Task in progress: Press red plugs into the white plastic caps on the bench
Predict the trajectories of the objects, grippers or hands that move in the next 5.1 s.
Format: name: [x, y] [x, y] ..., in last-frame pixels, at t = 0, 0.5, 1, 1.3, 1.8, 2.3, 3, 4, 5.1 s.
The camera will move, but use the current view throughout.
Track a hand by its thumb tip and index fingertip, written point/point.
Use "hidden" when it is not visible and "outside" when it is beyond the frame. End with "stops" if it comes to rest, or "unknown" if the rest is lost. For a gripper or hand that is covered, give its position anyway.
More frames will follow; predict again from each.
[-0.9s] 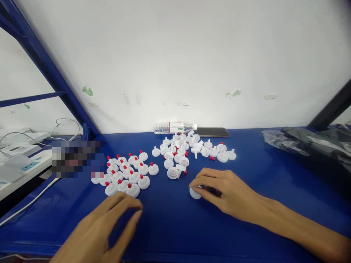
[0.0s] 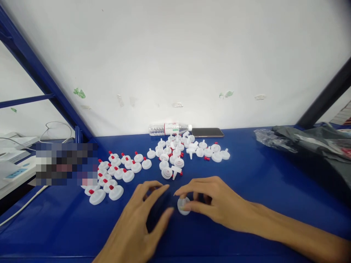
white plastic cap: [184, 205] [185, 207] [172, 199] [176, 203] [176, 202] [175, 205] [150, 190] [135, 183] [135, 183]
white plastic cap: [217, 156] [217, 156] [217, 156] [217, 156] [217, 156] [217, 156] [220, 154] [185, 212] [177, 205]
small red plug: [182, 174] [181, 174] [185, 182] [180, 192] [180, 192] [176, 200] hidden [132, 178] [132, 178]
left hand: [166, 206]/[168, 185] [184, 214]/[186, 197] [175, 204]/[177, 188] [178, 207]/[181, 193] [178, 207]/[182, 192] [174, 208]/[179, 186] [148, 186]/[151, 182] [174, 211]/[179, 204] [180, 213]/[180, 195]
right hand: [183, 203]/[175, 196] [186, 179]/[179, 173] [185, 185]/[185, 185] [182, 195]/[180, 194] [183, 195]/[182, 196] [183, 206]/[172, 203] [213, 151]/[208, 147] [195, 172]/[195, 181] [193, 175]/[186, 175]

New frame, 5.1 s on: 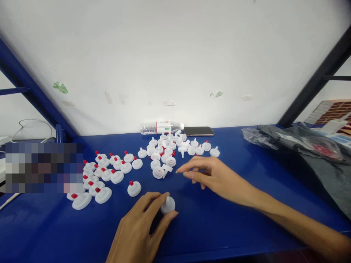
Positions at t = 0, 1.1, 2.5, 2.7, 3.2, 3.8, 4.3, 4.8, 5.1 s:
white plastic cap: [168, 205] [170, 210] [156, 201] [155, 201] [158, 203] [161, 207] [163, 203] [166, 206] [166, 207]
small red plug: hidden [168, 205] [163, 180] [162, 179] [162, 190] [169, 200] [167, 201] [165, 202] [163, 202]
left hand: [171, 212]/[171, 195] [172, 214]/[168, 190] [159, 202]/[164, 184] [158, 200]/[162, 178] [159, 204]/[165, 185] [164, 209]/[172, 197] [165, 207]/[167, 197] [168, 211]/[175, 195] [169, 214]/[170, 181]
right hand: [184, 174]/[177, 174] [171, 209]/[167, 208] [175, 196]/[163, 186] [176, 194]/[163, 182] [174, 200]/[163, 191] [172, 206]/[172, 199] [174, 194]/[171, 196] [172, 200]/[166, 204] [170, 207]/[162, 207]

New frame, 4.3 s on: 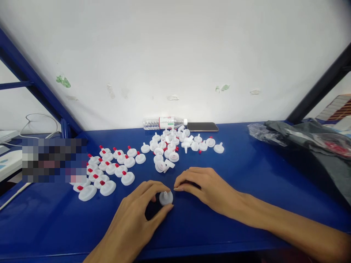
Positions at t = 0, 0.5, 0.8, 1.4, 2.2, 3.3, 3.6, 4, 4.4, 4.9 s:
white plastic cap: [166, 197] [169, 200] [169, 201] [163, 197] [142, 183] stops
white plastic cap: [169, 165] [169, 165] [169, 165] [169, 165] [173, 164] [166, 197] [167, 199] [170, 201] [168, 202] [152, 192]
small red plug: [171, 195] [169, 196] [167, 196] [165, 192] [139, 178] stops
small red plug: [200, 152] [200, 152] [200, 152] [200, 152] [200, 152] [200, 151] [199, 151] [170, 191] [169, 200] [151, 187]
left hand: [168, 201]/[170, 192] [171, 205]/[179, 190] [172, 208]/[173, 176] [161, 194]/[167, 193] [142, 180]/[140, 168] [161, 203]/[169, 184] [167, 205]/[170, 187] [169, 207]/[172, 192] [170, 205]/[174, 197] [154, 192]/[155, 184]
right hand: [177, 188]/[174, 190] [176, 194]/[170, 198] [173, 201]/[165, 201] [188, 189]/[167, 189] [185, 180]/[170, 169] [203, 151]/[201, 151] [201, 152]/[199, 153] [174, 195]/[169, 195] [172, 205]/[160, 200] [180, 181]/[165, 167]

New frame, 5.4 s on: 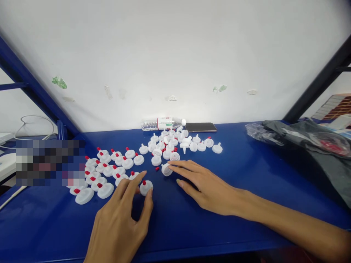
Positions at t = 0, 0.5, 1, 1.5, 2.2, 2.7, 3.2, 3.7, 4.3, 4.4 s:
white plastic cap: [146, 188] hidden hidden hidden [154, 187] [154, 187] hidden hidden hidden hidden
white plastic cap: [167, 169] [181, 173] [186, 166] [183, 170] [188, 169] [178, 185] [143, 183] [137, 179] stops
white plastic cap: [193, 147] [193, 147] [193, 147] [193, 147] [193, 147] [193, 147] [193, 147] [193, 147] [187, 160] [187, 160]
small red plug: [157, 169] [157, 169] [169, 172] [162, 165] [176, 167] [176, 174] hidden hidden hidden hidden
small red plug: hidden [174, 175] [174, 175] [174, 175] [174, 175] [174, 175] [174, 175] [174, 175] [170, 168] [169, 167]
left hand: [149, 189]/[146, 171] [157, 171]/[162, 169] [165, 170]/[168, 175] [164, 168]/[160, 168] [181, 168]/[180, 166] [175, 177]/[177, 181] [139, 177]/[140, 183] [141, 169]/[141, 161] [167, 175]/[172, 176] [165, 169]/[170, 168]
right hand: [180, 184]/[165, 169] [180, 182]/[178, 171] [186, 173]/[178, 159] [183, 176]/[180, 164] [187, 174]/[183, 164] [197, 149]/[185, 152] [207, 139]/[197, 146] [196, 155]/[188, 147] [189, 163]/[186, 156] [189, 164]/[186, 157]

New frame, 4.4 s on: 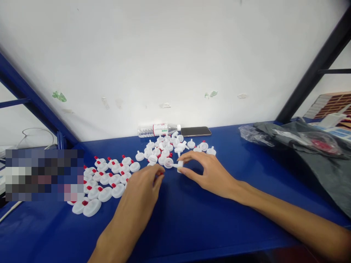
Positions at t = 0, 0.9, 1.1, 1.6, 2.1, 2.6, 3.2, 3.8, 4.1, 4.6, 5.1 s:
white plastic cap: [179, 166] [166, 176] [152, 183] [141, 189] hidden hidden hidden [134, 190] stops
white plastic cap: [211, 151] [211, 151] [211, 151] [211, 152] [182, 177] [174, 181] stops
white plastic cap: [203, 147] [203, 147] [203, 147] [203, 147] [203, 147] [203, 146] [215, 143] [212, 147] stops
small red plug: [163, 173] [167, 165] hidden hidden hidden hidden hidden [138, 183] stops
left hand: [159, 175]/[164, 173] [168, 168]/[171, 165] [152, 177]/[156, 178] [139, 182]/[141, 187] [177, 186]/[168, 163] [180, 182]/[178, 177] [179, 183]/[177, 177] [179, 184]/[178, 180] [178, 185]/[178, 180] [176, 185]/[177, 180] [175, 183]/[176, 174]
right hand: [180, 170]/[178, 163] [177, 174]/[174, 168] [200, 140]/[196, 142] [215, 147]/[213, 147] [184, 172]/[187, 175] [203, 146]/[194, 140] [214, 141]/[211, 140] [205, 141]/[203, 143] [204, 143]/[200, 140] [206, 144]/[202, 142] [205, 141]/[201, 142]

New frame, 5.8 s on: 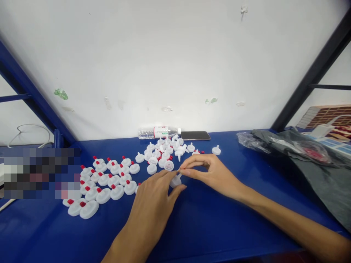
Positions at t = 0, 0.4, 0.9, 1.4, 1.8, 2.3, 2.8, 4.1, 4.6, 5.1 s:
white plastic cap: [175, 180] [176, 181] [176, 182] [179, 184] [178, 193] [154, 208] [128, 211] stops
white plastic cap: [196, 153] [196, 153] [196, 153] [196, 153] [196, 153] [196, 155] [194, 163] [179, 181] [183, 184] [183, 188]
small red plug: [179, 170] [176, 165] [183, 171] [181, 177] [178, 186] hidden hidden [124, 206] stops
small red plug: hidden hidden hidden hidden hidden hidden hidden [190, 155] [184, 176] [185, 180]
left hand: [181, 185]/[181, 177] [182, 185]/[180, 177] [183, 186]/[182, 182] [186, 188]/[178, 158] [175, 183]/[181, 172] [153, 197]/[157, 204] [127, 202]/[135, 195] [179, 185]/[181, 177] [183, 189]/[187, 182] [182, 195]/[179, 163]
right hand: [181, 171]/[179, 172] [183, 168]/[176, 167] [180, 177]/[181, 172] [179, 183]/[182, 180] [175, 193]/[178, 178] [189, 164]/[184, 160] [194, 160]/[190, 159] [194, 155]/[191, 158] [183, 178]/[183, 175] [182, 187]/[182, 178]

